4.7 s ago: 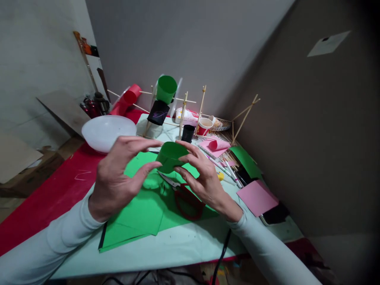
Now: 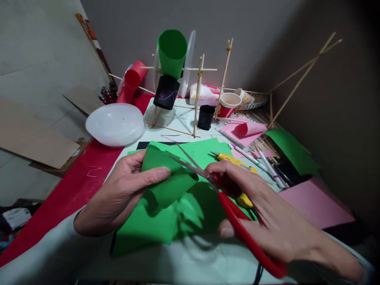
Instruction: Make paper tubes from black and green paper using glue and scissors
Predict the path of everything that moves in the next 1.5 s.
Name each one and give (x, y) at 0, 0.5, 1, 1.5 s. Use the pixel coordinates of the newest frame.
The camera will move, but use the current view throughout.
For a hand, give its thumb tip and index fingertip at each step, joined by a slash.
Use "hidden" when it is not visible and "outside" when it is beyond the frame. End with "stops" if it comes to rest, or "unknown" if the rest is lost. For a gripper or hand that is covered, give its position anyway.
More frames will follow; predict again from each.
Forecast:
small green paper tube: (168, 176) (175, 183) stops
red-handled scissors: (221, 195) (220, 204) stops
left hand: (176, 168)/(176, 157) (183, 179)/(182, 167) (183, 178)/(188, 162) (181, 177)/(185, 165)
right hand: (205, 222)/(206, 182) (210, 219)/(207, 192) (212, 214)/(208, 198) (212, 208)/(209, 200)

